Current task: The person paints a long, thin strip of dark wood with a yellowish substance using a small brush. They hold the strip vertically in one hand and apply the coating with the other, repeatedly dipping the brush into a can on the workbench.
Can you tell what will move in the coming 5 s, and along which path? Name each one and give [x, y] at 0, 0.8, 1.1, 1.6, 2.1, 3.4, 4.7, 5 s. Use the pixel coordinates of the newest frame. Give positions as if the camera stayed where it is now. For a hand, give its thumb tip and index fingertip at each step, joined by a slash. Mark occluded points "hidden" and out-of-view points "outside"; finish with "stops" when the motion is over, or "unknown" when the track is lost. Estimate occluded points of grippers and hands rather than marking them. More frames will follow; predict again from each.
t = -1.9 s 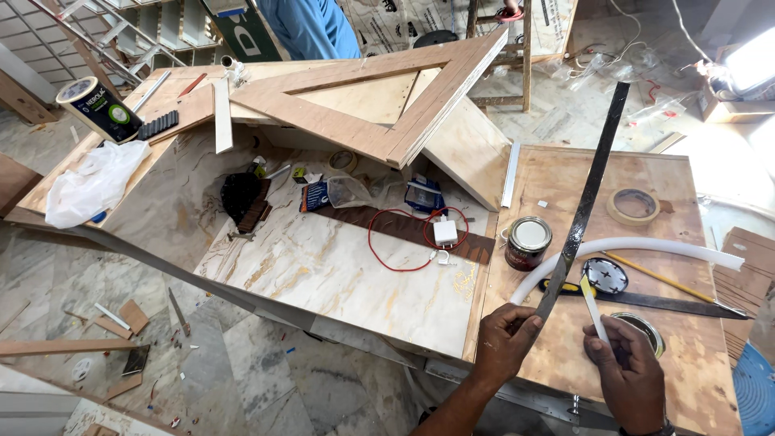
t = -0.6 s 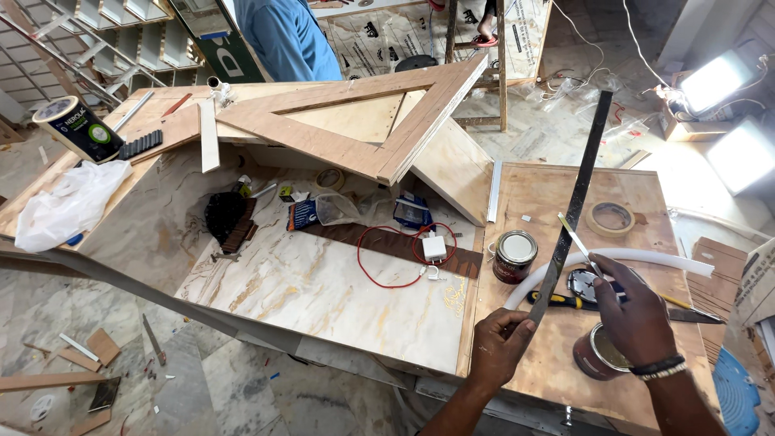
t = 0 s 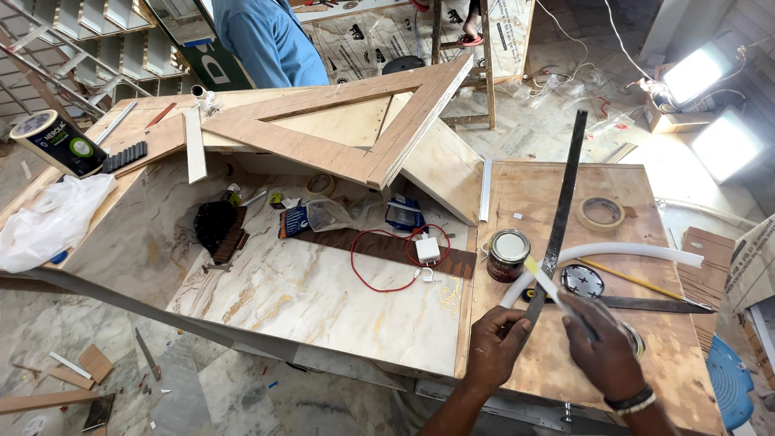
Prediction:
long thin dark strip: [561, 222] [556, 245] [563, 207] [578, 224] [571, 211] [576, 207] [618, 219] [607, 214]
small flat glue spreader: [557, 297] [561, 298] [562, 337] [596, 259] [565, 328] [581, 301] [607, 339] [623, 295]
left hand: [528, 322]/[529, 319] [532, 322]/[533, 319] [526, 316]/[526, 312] [540, 324]/[540, 321] [536, 321]/[537, 317] [532, 315]/[535, 311] [559, 343]/[558, 339] [546, 345]/[547, 340]
right hand: [569, 320]/[566, 294] [585, 324]/[573, 297] [576, 358]/[573, 334] [622, 293]/[612, 268] [576, 355]/[575, 333] [596, 332]/[591, 308] [570, 333]/[574, 325] [620, 327]/[608, 296]

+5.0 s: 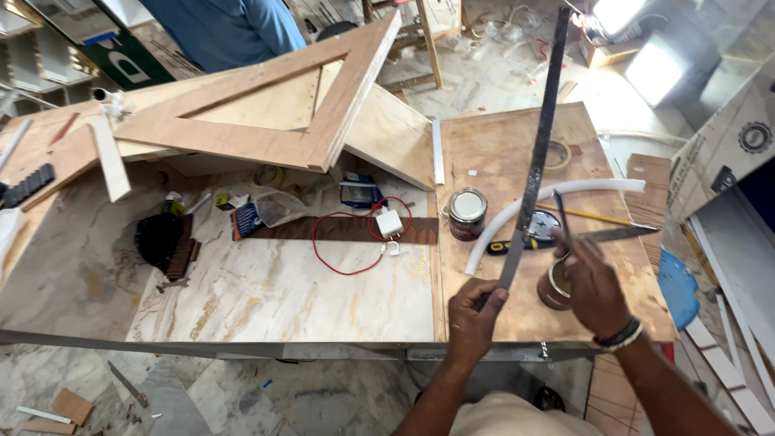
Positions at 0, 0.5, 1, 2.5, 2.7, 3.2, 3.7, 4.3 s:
long thin dark strip: [539, 155] [527, 189] [532, 175] [509, 189] [518, 181] [526, 191] [534, 185] [554, 194]
small flat glue spreader: [566, 230] [535, 251] [555, 281] [630, 250] [622, 250] [655, 263] [643, 291] [622, 310]
left hand: [506, 294]/[505, 288] [511, 295]/[510, 290] [503, 292]/[504, 287] [494, 293]/[496, 290] [499, 293]/[500, 291] [508, 297]/[507, 294] [514, 294]/[513, 291] [526, 298]/[527, 294]
right hand: [568, 261]/[553, 234] [557, 277]/[547, 246] [575, 313]/[568, 283] [640, 279]/[647, 249] [639, 275]/[646, 244] [634, 267]/[621, 265] [655, 308]/[648, 295] [630, 324]/[613, 318]

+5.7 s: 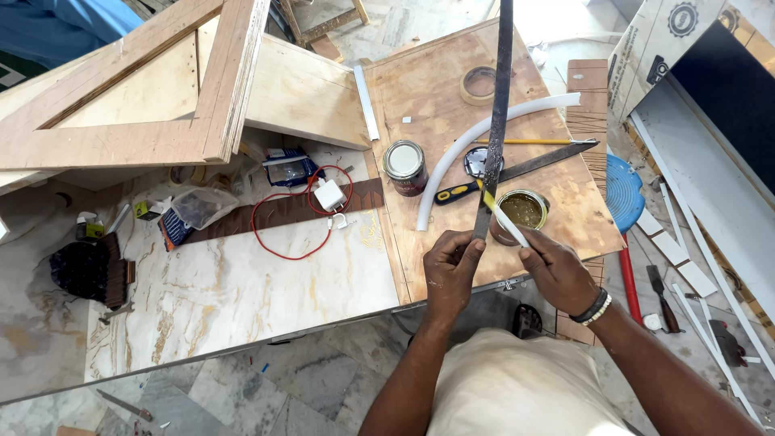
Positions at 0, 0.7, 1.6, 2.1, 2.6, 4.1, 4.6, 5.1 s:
long thin dark strip: [499, 121] [488, 120] [483, 186] [463, 180] [462, 156] [482, 184] [473, 206] [460, 220]
small flat glue spreader: [512, 228] [526, 248] [534, 264] [500, 243] [492, 237] [511, 239] [477, 225] [503, 297]
left hand: [482, 242]/[483, 236] [484, 242]/[482, 229] [481, 253]/[480, 239] [476, 263]/[474, 235] [464, 248]/[466, 230] [475, 268]/[468, 232] [472, 279]/[470, 236] [460, 290]/[461, 262]
right hand: [522, 250]/[511, 223] [542, 277]/[535, 246] [541, 269]/[528, 282] [501, 262]/[503, 232] [501, 258]/[502, 226] [528, 264]/[524, 239] [489, 249]/[489, 220] [513, 319]/[516, 290]

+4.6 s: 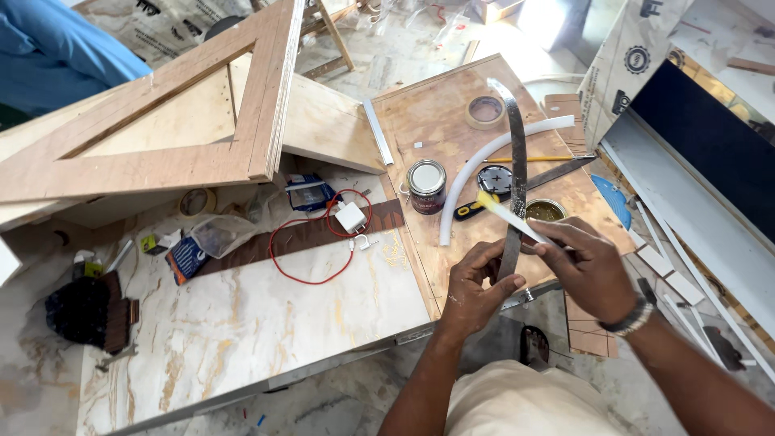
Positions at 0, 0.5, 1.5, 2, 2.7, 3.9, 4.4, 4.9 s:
long thin dark strip: [517, 208] [500, 225] [538, 270] [574, 268] [549, 275] [544, 260] [555, 274] [564, 274]
small flat glue spreader: [523, 226] [551, 298] [602, 329] [619, 299] [621, 286] [582, 251] [576, 295] [558, 237]
left hand: [524, 280]/[515, 238] [508, 293]/[504, 267] [554, 324]/[545, 293] [581, 343]/[576, 311] [564, 327]/[552, 308] [567, 322]/[550, 294] [574, 334]/[553, 289] [583, 338]/[563, 302]
right hand: [538, 248]/[534, 220] [563, 319]/[563, 290] [616, 349]/[610, 318] [640, 318]/[625, 287] [647, 315]/[635, 280] [615, 271]/[599, 244] [589, 315]/[587, 286] [567, 266]/[545, 269]

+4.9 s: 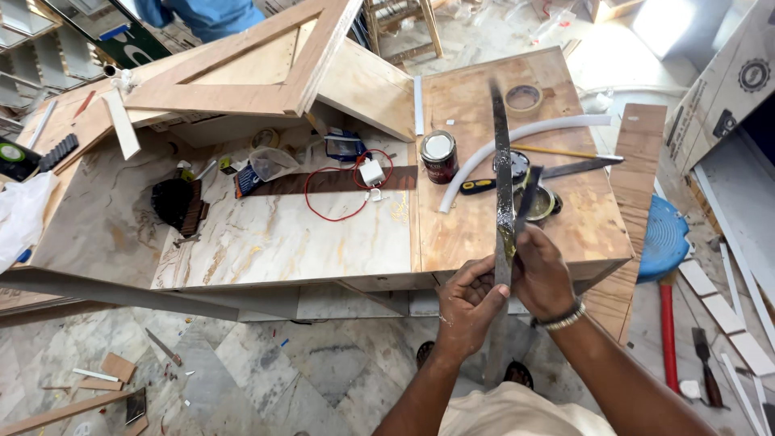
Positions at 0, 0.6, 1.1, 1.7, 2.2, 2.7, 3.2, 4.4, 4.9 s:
long thin dark strip: [505, 230] [508, 229] [497, 230] [446, 226] [440, 243] [468, 222] [460, 231] [463, 231] [461, 220]
small flat glue spreader: [524, 208] [521, 219] [507, 250] [490, 269] [488, 281] [507, 254] [516, 258] [517, 266] [504, 263]
left hand: [506, 286]/[500, 254] [507, 287]/[502, 257] [501, 290]/[494, 253] [449, 291]/[446, 259] [441, 293]/[439, 248] [485, 273]/[471, 234] [474, 271]/[461, 236] [471, 265]/[465, 241] [471, 264]/[465, 240]
right hand: [525, 235]/[508, 236] [520, 242]/[510, 251] [512, 276]/[512, 245] [503, 292]/[503, 268] [502, 298]/[499, 274] [522, 270]/[513, 243] [533, 278]/[523, 253] [530, 280]/[522, 260] [514, 279]/[507, 255]

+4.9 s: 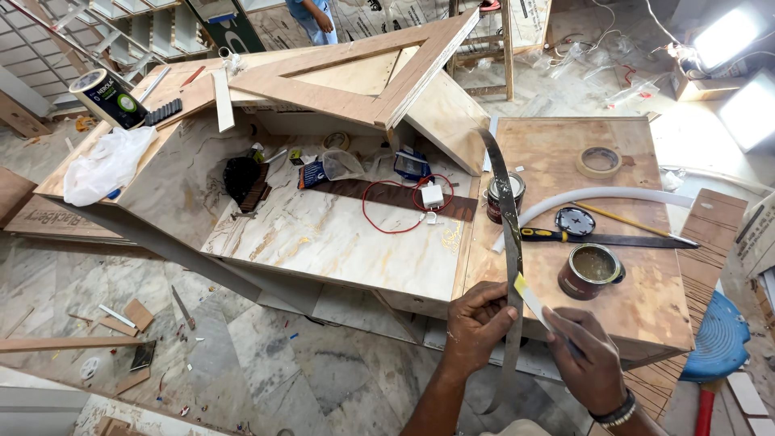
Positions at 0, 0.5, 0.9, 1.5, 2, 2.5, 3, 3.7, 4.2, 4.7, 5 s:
long thin dark strip: [515, 264] [539, 256] [527, 262] [534, 260] [550, 249] [550, 240] [546, 226] [517, 198] [523, 203] [529, 207] [551, 200]
small flat glue spreader: [545, 317] [565, 310] [562, 252] [549, 263] [580, 222] [552, 253] [581, 259] [548, 231] [523, 209] [537, 243] [587, 199]
left hand: [514, 309]/[513, 284] [535, 317]/[535, 296] [520, 326]/[519, 303] [525, 320]/[523, 298] [530, 319]/[531, 298] [530, 315]/[532, 294] [528, 310]/[528, 290] [524, 247]/[526, 229] unknown
right hand: [551, 335]/[550, 310] [585, 339]/[582, 316] [597, 301]/[587, 274] [573, 294]/[564, 266] [616, 257]/[600, 227] [577, 284]/[570, 255] [607, 293]/[604, 270] unknown

